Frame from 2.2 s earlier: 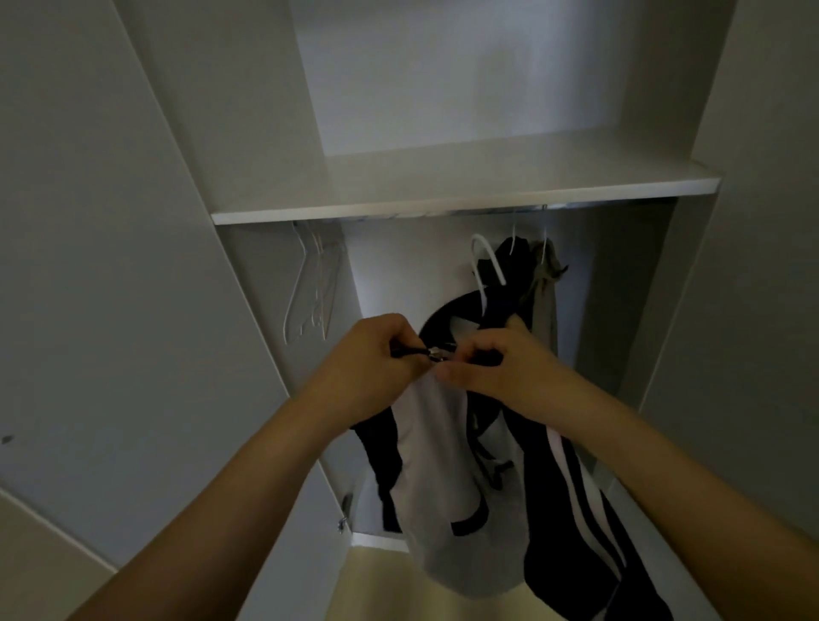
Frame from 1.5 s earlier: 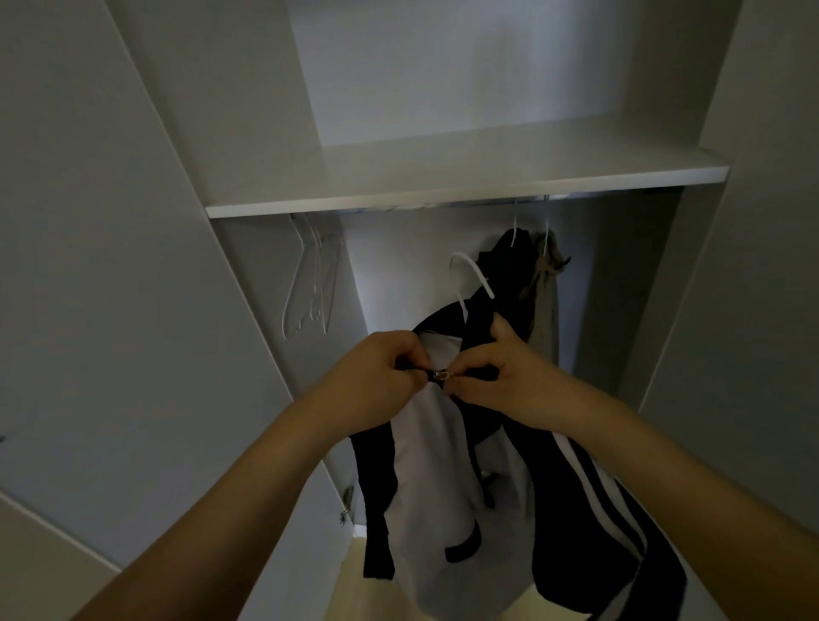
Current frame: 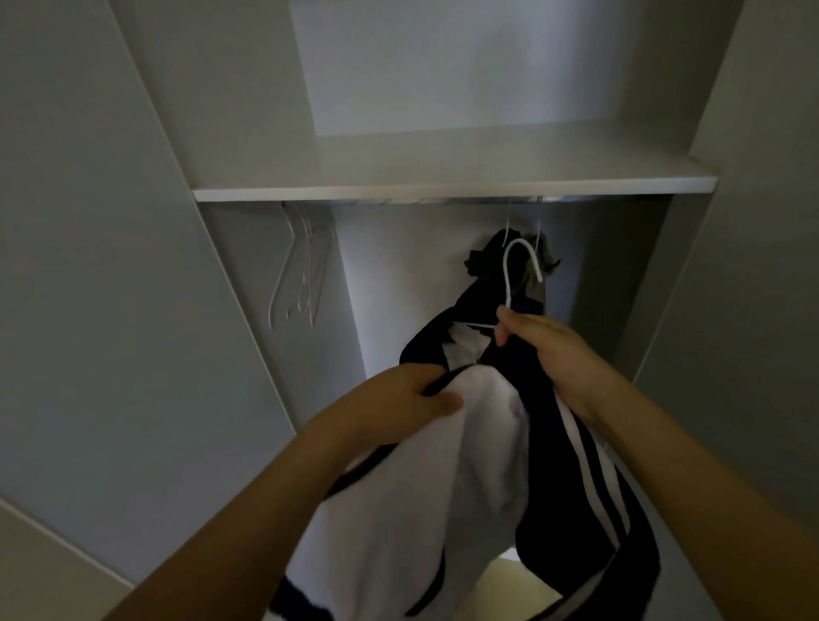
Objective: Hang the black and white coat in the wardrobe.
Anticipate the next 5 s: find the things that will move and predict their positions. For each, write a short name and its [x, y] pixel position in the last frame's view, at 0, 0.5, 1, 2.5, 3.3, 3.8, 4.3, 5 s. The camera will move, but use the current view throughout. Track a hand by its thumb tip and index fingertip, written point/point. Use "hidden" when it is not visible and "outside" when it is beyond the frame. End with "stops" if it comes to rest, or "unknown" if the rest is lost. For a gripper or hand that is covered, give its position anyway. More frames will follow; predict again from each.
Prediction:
black and white zip coat: [480, 474] [503, 448] [468, 476] [438, 474] [436, 458] [428, 461] [444, 476] [446, 482]
white hanger: [508, 297] [546, 290] [526, 318] [439, 327] [436, 318] [443, 316] [435, 337] [430, 333]
left hand: [463, 394]/[452, 407] [415, 410]/[418, 426] [368, 364]/[370, 368] [394, 382]/[406, 370] [400, 372]/[395, 383] [398, 382]/[399, 397] [390, 383]/[398, 398] [390, 387]/[393, 398]
right hand: [492, 313]/[496, 344] [527, 349]/[505, 328] [503, 362]/[531, 330] [416, 366]/[411, 361] [410, 365]/[409, 359] [417, 357]/[413, 358] [411, 361]/[411, 380] [410, 374]/[410, 376]

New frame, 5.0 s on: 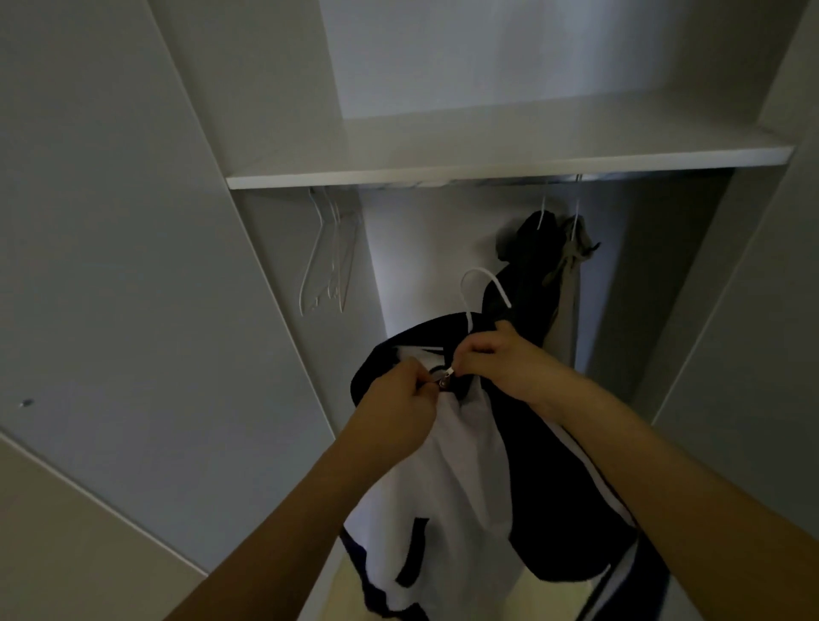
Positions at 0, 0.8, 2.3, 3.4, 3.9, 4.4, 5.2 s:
black and white zip coat: [486, 474] [458, 457] [467, 473] [462, 439] [411, 434] [335, 417] [366, 385]
white hanger: [470, 321] [489, 317] [509, 330] [500, 322] [453, 298] [344, 290] [290, 278]
left hand: [427, 377]/[431, 388] [408, 361]/[408, 383] [450, 387]/[453, 409] [406, 364]/[403, 360] [367, 361]/[356, 362] [350, 252]/[358, 257] [369, 283]/[351, 285]
right hand: [448, 363]/[449, 366] [462, 356]/[460, 361] [478, 357]/[475, 363] [519, 356]/[492, 325] [440, 324]/[426, 318] [365, 325]/[365, 337] [408, 293]/[428, 308]

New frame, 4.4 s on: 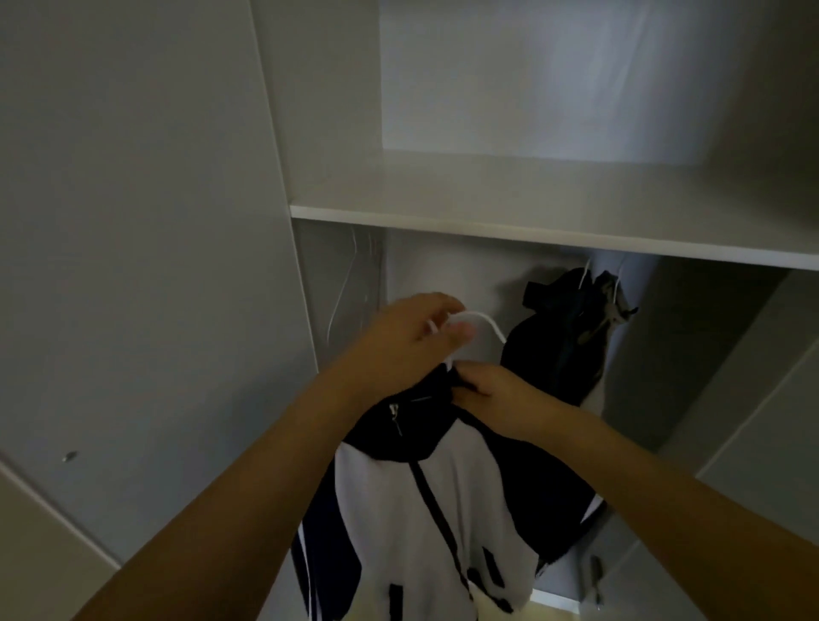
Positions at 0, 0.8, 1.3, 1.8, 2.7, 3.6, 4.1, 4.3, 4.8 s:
black and white zip coat: [438, 499] [463, 461] [470, 467] [439, 475] [519, 351] [558, 351] [538, 376] [542, 335] hidden
white hanger: [448, 356] [380, 331] [424, 349] [400, 352] [506, 265] [558, 268] [566, 259] hidden hidden
left hand: [466, 319]/[462, 320] [462, 345]/[439, 344] [397, 293]/[409, 315] [386, 386]/[369, 428] [493, 300]/[501, 307] [545, 299]/[542, 305] [609, 315]/[607, 299] [715, 377]/[716, 355] unknown
right hand: [446, 385]/[448, 400] [494, 357]/[513, 375] [527, 367]/[548, 392] [492, 352]/[512, 363] [518, 268]/[508, 267] [584, 270]/[571, 274] [672, 329]/[677, 317] [818, 437]/outside unknown

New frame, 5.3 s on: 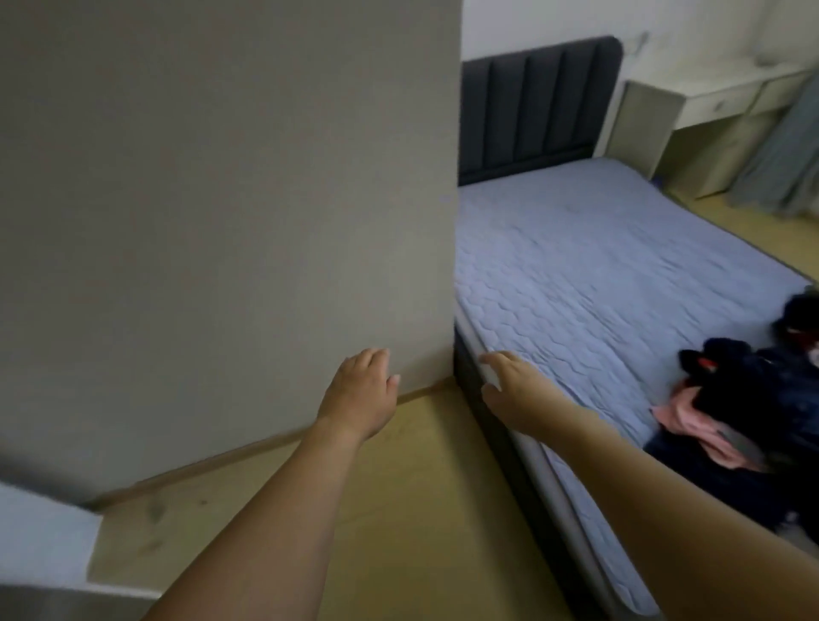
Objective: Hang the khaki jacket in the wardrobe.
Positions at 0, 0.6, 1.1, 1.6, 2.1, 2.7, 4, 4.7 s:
left hand: [395, 370]/[384, 346] [698, 349]/[679, 335] outside/[812, 331] outside outside outside outside unknown
right hand: [485, 383]/[480, 355] outside outside outside outside outside outside outside

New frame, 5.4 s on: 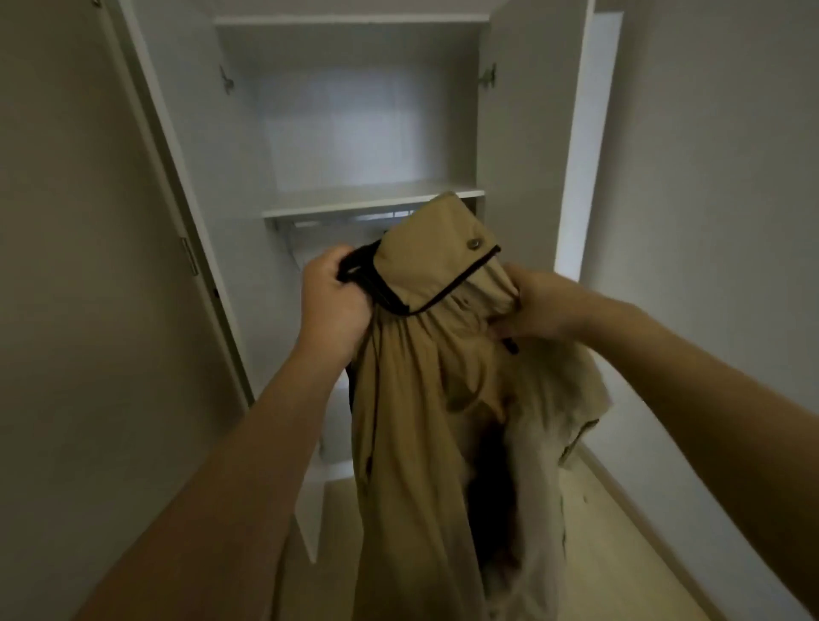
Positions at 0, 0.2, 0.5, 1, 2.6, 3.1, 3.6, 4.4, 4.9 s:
khaki jacket with black panels: [454, 403] [414, 336] [381, 292] [387, 263] [356, 247] [374, 258] [391, 269] [429, 282] [444, 289]
pink wire hanger: hidden hidden hidden hidden hidden hidden [350, 249] [393, 226] [414, 218]
left hand: [367, 277]/[375, 272] [354, 238]/[360, 238] [315, 244]/[316, 241] [344, 254]/[345, 248] unknown
right hand: [489, 334]/[489, 293] [482, 294]/[478, 305] [417, 257]/[430, 232] [426, 227]/[426, 238] [359, 227]/[359, 236] unknown

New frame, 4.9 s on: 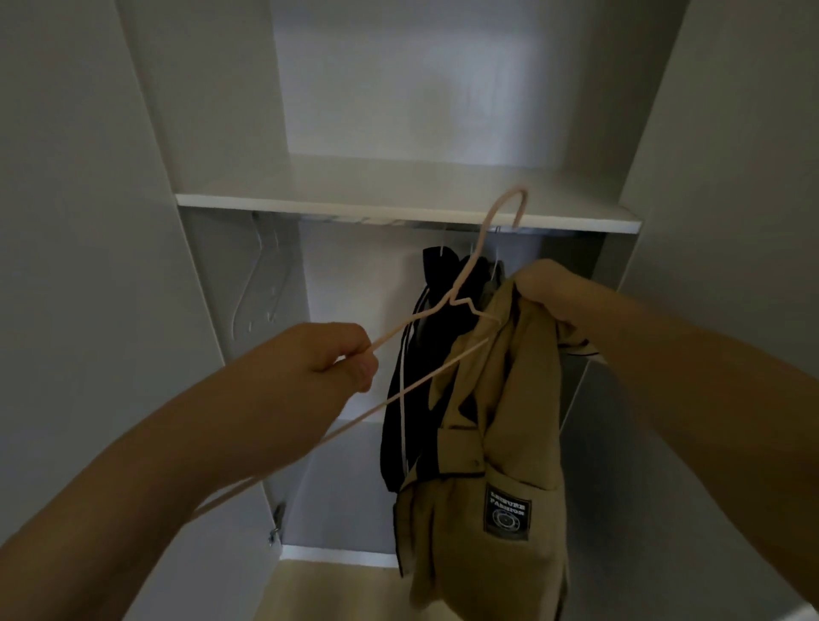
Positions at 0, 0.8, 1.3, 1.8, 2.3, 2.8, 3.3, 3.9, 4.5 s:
khaki jacket with black panels: [493, 455] [519, 432] [530, 404] [564, 410] [501, 408] [483, 385] [514, 381] [456, 377] [468, 358]
pink wire hanger: [429, 339] [471, 331] [503, 293] [527, 276] [548, 287] [549, 257] [557, 240] [498, 271] [480, 177]
left hand: [368, 346]/[363, 389] [439, 313]/[437, 336] [431, 280]/[429, 272] [473, 403]/[482, 409] [352, 260]/[359, 272] [348, 209]/[356, 230] [360, 292]/[364, 285] [344, 191]/[358, 211] [427, 211]/[410, 227]
right hand: [521, 283]/[521, 294] [535, 270]/[529, 283] [545, 229]/[547, 257] [562, 243]/[548, 266] [574, 267]/[554, 287] [579, 248]/[551, 283] [585, 176]/[569, 232] [520, 224]/[527, 277] [461, 217]/[461, 219]

